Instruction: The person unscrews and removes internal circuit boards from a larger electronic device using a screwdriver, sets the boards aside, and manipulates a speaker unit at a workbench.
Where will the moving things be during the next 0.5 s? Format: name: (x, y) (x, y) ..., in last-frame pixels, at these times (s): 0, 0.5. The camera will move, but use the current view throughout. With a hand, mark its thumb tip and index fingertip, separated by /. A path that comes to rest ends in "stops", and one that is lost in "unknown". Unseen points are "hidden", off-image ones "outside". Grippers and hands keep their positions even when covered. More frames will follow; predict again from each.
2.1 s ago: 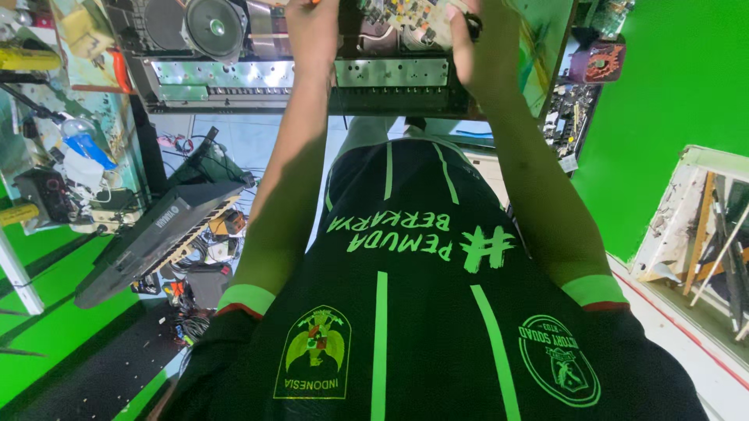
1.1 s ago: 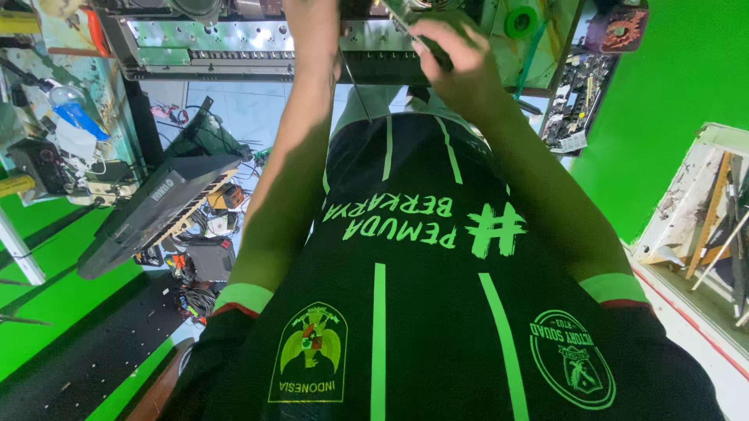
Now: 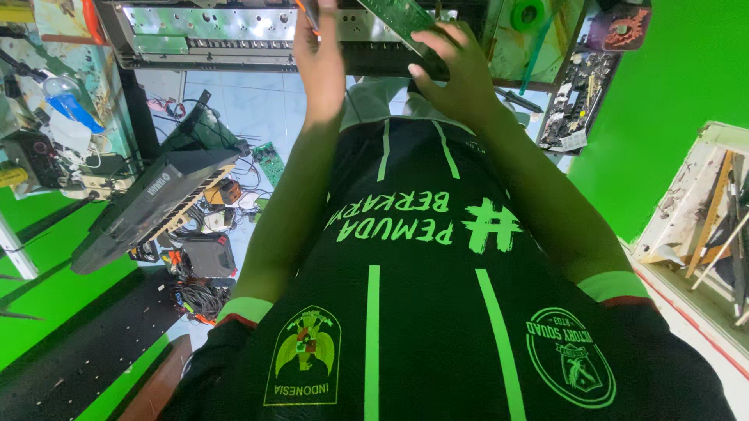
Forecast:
orange-handled screwdriver: (308, 15) (456, 8)
left hand: (327, 10)/(334, 2) (423, 26)/(417, 1)
right hand: (414, 71)/(418, 35) (450, 34)/(443, 8)

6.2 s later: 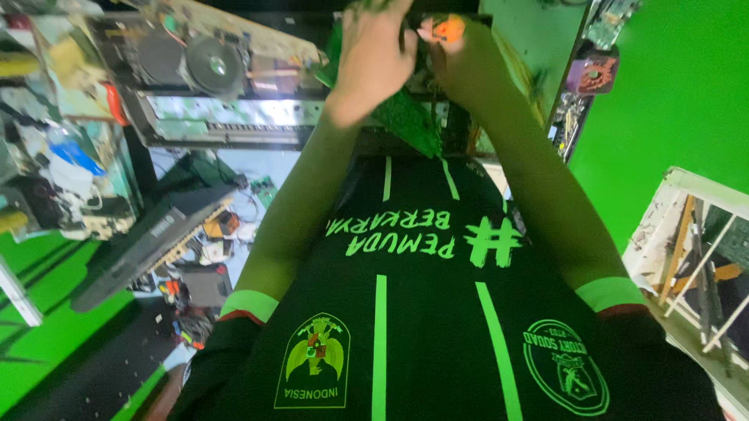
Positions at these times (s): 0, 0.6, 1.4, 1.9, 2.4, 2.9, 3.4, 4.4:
orange-handled screwdriver: (446, 30) (436, 38) (441, 36) (428, 30) (436, 31) (437, 34) (437, 37) hidden
left hand: (411, 41)/outside (426, 59)/(442, 25) (438, 47)/(449, 25) (429, 44)/(438, 27) (423, 40)/(436, 23) (431, 48)/(437, 32) (430, 48)/(436, 29) (422, 51)/(428, 43)
right hand: (433, 45)/(431, 42) (449, 48)/(450, 20) (433, 46)/(441, 11) (434, 42)/(426, 23) (447, 39)/(445, 34) (443, 41)/(446, 42) (425, 36)/(433, 26) (445, 44)/(442, 29)

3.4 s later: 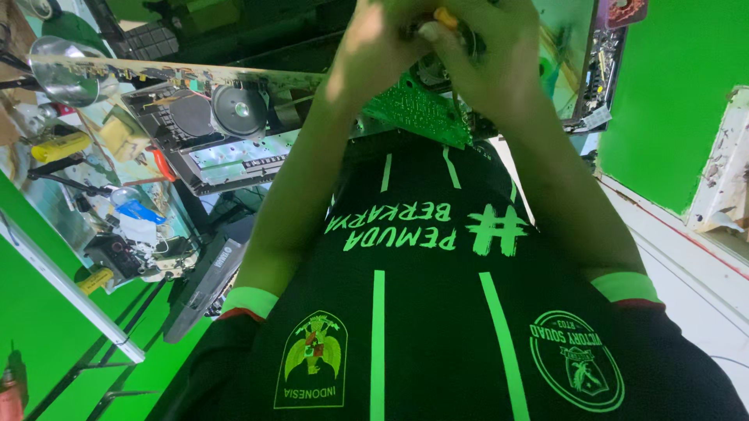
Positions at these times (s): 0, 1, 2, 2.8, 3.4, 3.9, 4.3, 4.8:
orange-handled screwdriver: (445, 18) hidden hidden outside outside outside outside outside
left hand: (438, 30)/(440, 8) (429, 35)/(434, 25) (447, 15)/outside (449, 9)/outside (442, 1)/outside (442, 8)/outside (448, 14)/outside (445, 14)/outside
right hand: (433, 22)/(439, 9) (455, 23)/(448, 9) (439, 16)/outside (448, 3)/outside outside outside (439, 3)/outside (447, 11)/outside

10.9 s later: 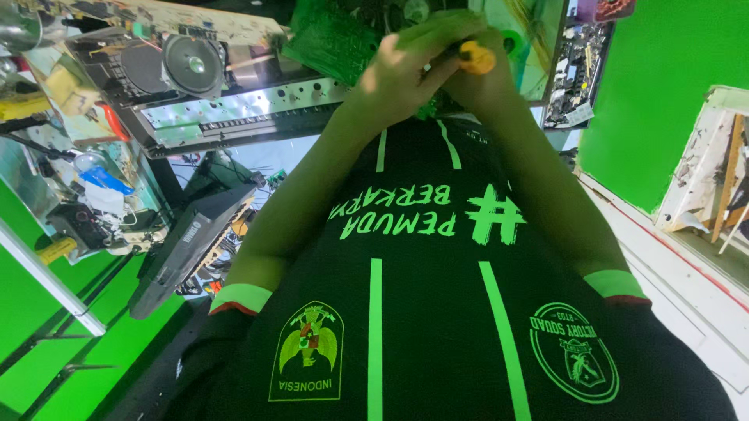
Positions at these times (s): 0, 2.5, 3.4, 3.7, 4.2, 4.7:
orange-handled screwdriver: (475, 57) hidden hidden outside outside outside
right hand: (437, 60)/(440, 45) outside outside outside outside outside

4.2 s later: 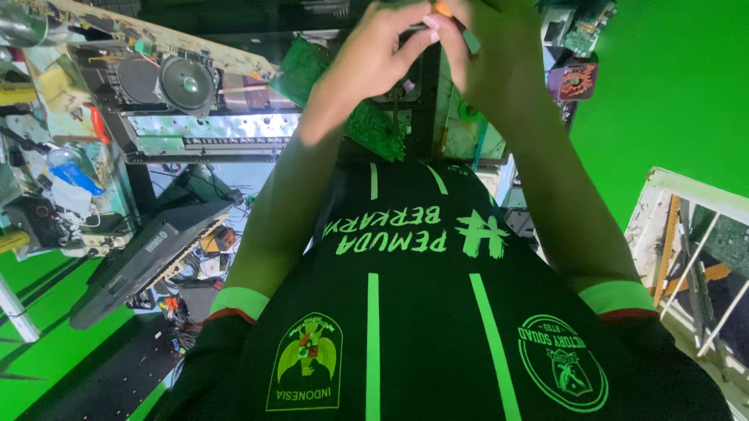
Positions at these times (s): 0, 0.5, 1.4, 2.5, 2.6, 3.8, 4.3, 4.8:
orange-handled screwdriver: (444, 9) (449, 11) (474, 0) (440, 10) (440, 14) (438, 18) (430, 11) (407, 29)
left hand: (435, 35)/(439, 21) (435, 37)/(440, 20) (460, 15)/outside (440, 32)/(438, 20) (435, 37)/(439, 23) (427, 38)/(431, 3) (428, 40)/(431, 9) (427, 37)/(425, 10)
right hand: (443, 26)/(446, 14) (435, 24)/(444, 7) outside (428, 14)/outside (426, 14)/outside (428, 33)/outside (428, 26)/outside (416, 39)/(407, 3)

